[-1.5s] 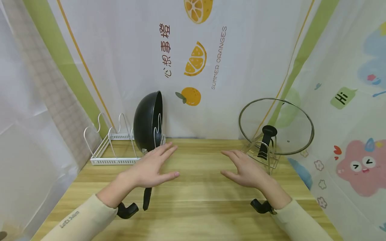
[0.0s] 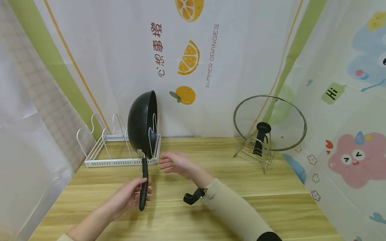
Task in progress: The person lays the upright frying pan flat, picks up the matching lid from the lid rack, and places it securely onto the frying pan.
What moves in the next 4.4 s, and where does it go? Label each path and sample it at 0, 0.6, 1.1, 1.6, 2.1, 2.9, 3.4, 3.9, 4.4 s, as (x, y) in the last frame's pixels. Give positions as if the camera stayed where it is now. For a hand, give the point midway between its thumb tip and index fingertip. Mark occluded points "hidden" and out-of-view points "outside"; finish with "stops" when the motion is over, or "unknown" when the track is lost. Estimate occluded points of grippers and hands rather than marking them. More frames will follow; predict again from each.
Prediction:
black frying pan: (143, 124) (143, 124) (143, 123) (143, 122) (143, 122) (142, 119) (138, 109) (132, 97) (128, 89)
right hand: (157, 157) (136, 162) (132, 164) (136, 166) (136, 166) (135, 165) (132, 160) (128, 156) (127, 156)

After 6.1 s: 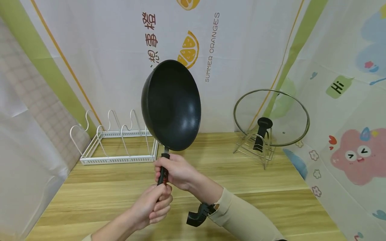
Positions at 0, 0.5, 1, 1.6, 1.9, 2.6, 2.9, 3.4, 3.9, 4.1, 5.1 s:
black frying pan: (171, 105) (183, 110) (193, 115) (202, 119) (203, 121) (202, 131) (201, 136) (200, 141) (198, 145) stops
left hand: (162, 197) (161, 193) (159, 189) (157, 179) (151, 177) (141, 173) (140, 175) (138, 178) (136, 178) stops
right hand: (152, 166) (158, 163) (160, 158) (165, 150) (162, 149) (155, 150) (154, 153) (153, 156) (152, 158) stops

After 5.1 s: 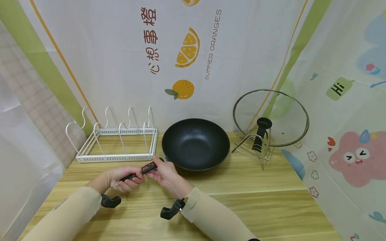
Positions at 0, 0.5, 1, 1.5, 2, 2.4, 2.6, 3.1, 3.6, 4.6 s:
left hand: (133, 179) (133, 178) (132, 173) (126, 158) (138, 148) (178, 141) (196, 140) (236, 142) (247, 134) (246, 139)
right hand: (148, 159) (149, 163) (153, 168) (164, 172) (196, 167) (230, 150) (246, 139) (272, 128) (272, 129) (257, 130)

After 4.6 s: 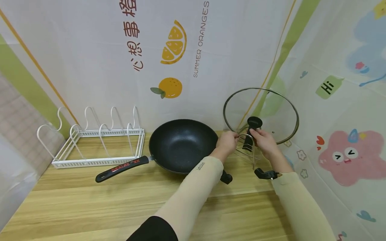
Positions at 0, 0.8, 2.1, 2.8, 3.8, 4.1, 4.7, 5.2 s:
glass lid with black handle: (261, 117) (261, 117) (270, 95) (272, 89) (261, 89) (254, 90) (244, 94) (233, 96)
left hand: (237, 138) (236, 140) (236, 140) (235, 137) (178, 140) (139, 152) (125, 169) (125, 168)
right hand: (247, 130) (246, 128) (251, 113) (254, 108) (258, 106) (254, 107) (246, 109) (240, 108)

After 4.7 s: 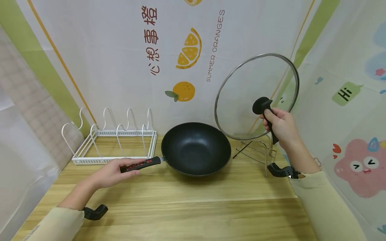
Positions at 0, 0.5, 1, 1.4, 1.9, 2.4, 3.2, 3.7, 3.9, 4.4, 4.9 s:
glass lid with black handle: (258, 98) (246, 100) (233, 108) (223, 117) (214, 128) (210, 133) (203, 144) (199, 145) (198, 146) (196, 148) (195, 148)
right hand: (259, 113) (252, 112) (242, 113) (233, 118) (222, 122) (211, 121) (199, 131) (195, 132) (194, 133) (192, 134) (191, 135)

